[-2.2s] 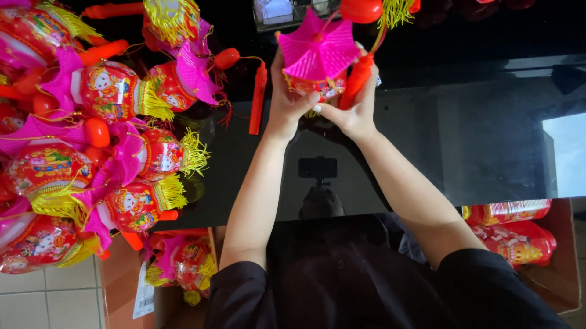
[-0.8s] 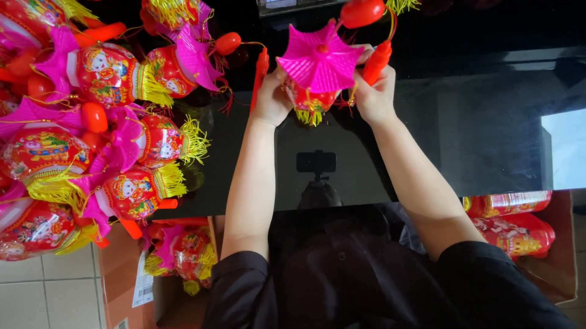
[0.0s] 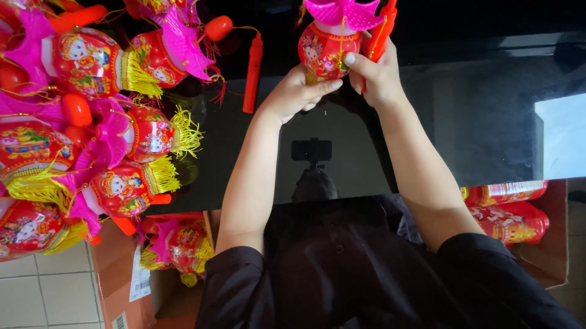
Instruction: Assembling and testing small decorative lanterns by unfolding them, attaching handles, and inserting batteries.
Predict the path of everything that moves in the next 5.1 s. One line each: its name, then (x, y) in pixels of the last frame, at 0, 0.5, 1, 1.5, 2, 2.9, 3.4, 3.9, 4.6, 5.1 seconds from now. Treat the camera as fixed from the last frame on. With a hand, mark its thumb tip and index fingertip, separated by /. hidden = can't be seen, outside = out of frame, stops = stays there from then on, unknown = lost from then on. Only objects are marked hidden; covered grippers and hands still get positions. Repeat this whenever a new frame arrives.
red lantern with pink roof and yellow fringe: (331, 44) (337, 43) (362, 31) (354, 36) (367, 29) (350, 31) (322, 45) (301, 54) (287, 41) (298, 61)
orange-red tube lantern handle: (381, 37) (388, 36) (407, 35) (402, 36) (413, 32) (396, 37) (364, 53) (375, 66) (370, 56) (367, 52)
left hand: (340, 86)/(334, 79) (338, 91)/(334, 118) (314, 76)/(317, 82) (334, 93)/(347, 82) (332, 104)/(346, 97) (333, 87)/(329, 102) (332, 78)/(301, 24) (279, 74)/(299, 49) (276, 59)/(274, 28) (285, 71)/(293, 49)
right hand: (346, 55)/(353, 42) (363, 45)/(353, 30) (393, 35)/(393, 13) (377, 40)/(375, 21) (392, 33)/(392, 13) (371, 40)/(378, 19) (337, 66)/(359, 20) (352, 87)/(338, 89) (366, 65)/(339, 71) (364, 47)/(357, 39)

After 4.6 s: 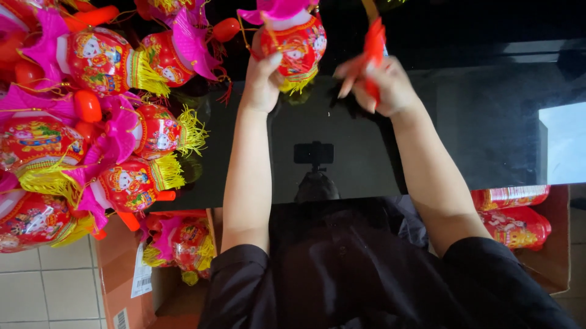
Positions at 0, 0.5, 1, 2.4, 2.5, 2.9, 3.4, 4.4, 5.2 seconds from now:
red lantern with pink roof and yellow fringe: (291, 41) (302, 61) (292, 68) (298, 65) (299, 62) (315, 57) (339, 56) (360, 32) (353, 47)
orange-red tube lantern handle: (373, 57) (370, 53) (377, 46) (377, 48) (377, 48) (375, 54) (372, 62) (389, 50) (388, 56)
left hand: (280, 58)/(279, 28) (289, 70)/(297, 49) (282, 79)/(285, 43) (292, 103)/(290, 53) (293, 99)/(289, 45) (314, 93)/(300, 41) (319, 77)/(306, 45) (327, 72)/(325, 60) (310, 52)/(312, 31)
right hand: (369, 66)/(341, 71) (366, 48)/(360, 40) (375, 41)/(366, 35) (386, 46)/(360, 47) (383, 46)/(360, 45) (346, 74)/(354, 50) (357, 72)/(343, 58) (365, 56)/(374, 36) (362, 75)/(364, 38)

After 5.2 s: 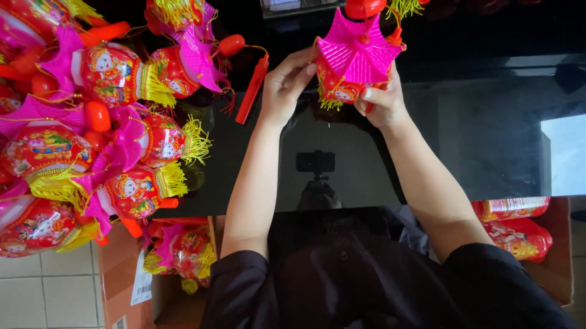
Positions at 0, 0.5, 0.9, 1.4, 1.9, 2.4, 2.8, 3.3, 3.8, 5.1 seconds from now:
red lantern with pink roof and yellow fringe: (353, 64) (344, 68) (318, 59) (311, 58) (294, 54) (294, 55) (296, 58) (300, 58) (319, 67) (319, 64)
orange-red tube lantern handle: (386, 73) (378, 71) (390, 61) (413, 45) (377, 61) (383, 58) (384, 60) (375, 68) (364, 95) (357, 101)
left hand: (312, 68)/(314, 49) (332, 111)/(323, 47) (324, 88)/(311, 46) (321, 79)/(300, 50) (313, 62)/(286, 48) (301, 67)/(284, 46) (300, 68)/(284, 47) (294, 71)/(290, 43) (315, 85)/(313, 50) (319, 87)/(306, 44)
right hand: (362, 90)/(364, 56) (356, 94)/(357, 56) (399, 48)/(371, 41) (427, 37)/(399, 35) (385, 51)/(364, 52) (395, 47)/(369, 55) (394, 49)/(369, 58) (373, 64)/(357, 69) (343, 108)/(325, 108) (339, 120)/(312, 108)

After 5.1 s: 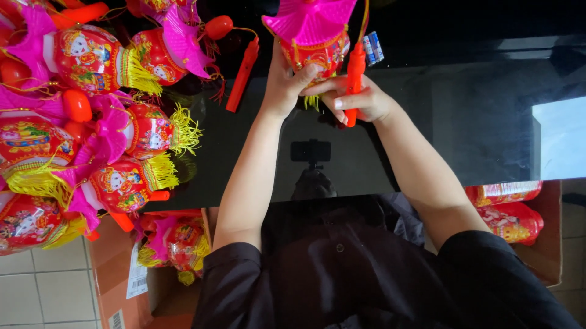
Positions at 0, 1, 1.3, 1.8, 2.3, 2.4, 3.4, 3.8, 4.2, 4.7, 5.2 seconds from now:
red lantern with pink roof and yellow fringe: (313, 44) (308, 46) (296, 42) (288, 84) (301, 94) (313, 97) (284, 98) (269, 68) stops
orange-red tube lantern handle: (353, 84) (349, 84) (350, 85) (395, 72) (389, 89) (379, 102) (373, 82) (370, 71) (357, 64) (355, 69) (369, 75)
left hand: (314, 68)/(299, 23) (304, 64)/(300, 29) (287, 57)/(287, 26) (281, 87)/(279, 62) (303, 121)/(292, 81) (313, 142)/(292, 82) (301, 116)/(262, 101) (373, 102)/(353, 65) (345, 55)/(351, 45) (334, 51)/(344, 40) (335, 54)/(348, 47)
right hand: (335, 104)/(306, 92) (327, 96)/(306, 93) (328, 96)/(318, 103) (403, 53)/(375, 57) (387, 94)/(382, 77) (375, 114)/(375, 91) (376, 74)/(362, 62) (371, 85)/(375, 64) (371, 83)/(369, 76) (381, 82)/(376, 85) (381, 88)/(382, 100)

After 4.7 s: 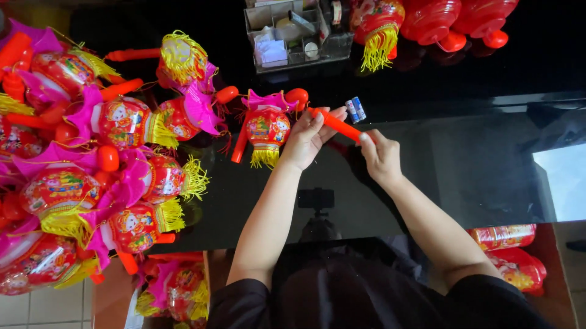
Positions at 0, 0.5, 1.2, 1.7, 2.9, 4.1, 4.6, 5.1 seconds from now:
orange-red tube lantern handle: (340, 126) (350, 131) (351, 131) (348, 126) (340, 117) (329, 130) stops
blue and white AA battery: (352, 111) (352, 111) (352, 111) (352, 111) (352, 111) (360, 102) hidden hidden
left hand: (321, 112)/(329, 104) (320, 116)/(331, 110) (323, 114)/(331, 110) (319, 111)/(328, 107) (318, 110)/(330, 116) (320, 119)/(326, 124) stops
right hand: (363, 136)/(360, 138) (361, 141)/(365, 151) (368, 136)/(367, 152) (363, 136)/(363, 139) (347, 134)/(349, 119) (366, 100)/(366, 89) (360, 112)/(355, 96) (365, 105)/(366, 98)

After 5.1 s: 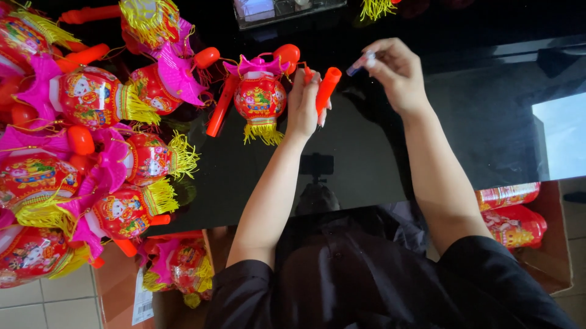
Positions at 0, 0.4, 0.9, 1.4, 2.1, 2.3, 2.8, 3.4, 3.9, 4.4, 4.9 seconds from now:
orange-red tube lantern handle: (326, 92) (333, 95) (329, 91) (352, 70) (335, 83) (335, 83) (338, 91) (326, 83) (331, 84) (338, 92) (329, 85)
blue and white AA battery: (360, 64) (363, 66) (340, 71) (374, 39) hidden hidden hidden hidden hidden hidden hidden
left hand: (316, 78)/(321, 86) (325, 83)/(325, 88) (320, 78)/(322, 86) (318, 74)/(325, 62) (316, 74)/(312, 56) (317, 75)/(313, 59) (317, 77)/(317, 57) (315, 75)/(313, 62) (325, 73)/(324, 61) (321, 74)/(326, 66) (316, 74)/(319, 66)
right hand: (366, 61)/(367, 53) (374, 63)/(375, 51) (344, 90)/(342, 64) (355, 65)/(349, 61) (330, 89)/(335, 73) (330, 90)/(335, 73) (342, 80)/(336, 101) (331, 90)/(329, 81) (332, 89)/(332, 85) (340, 81)/(334, 97) (329, 94)/(328, 91)

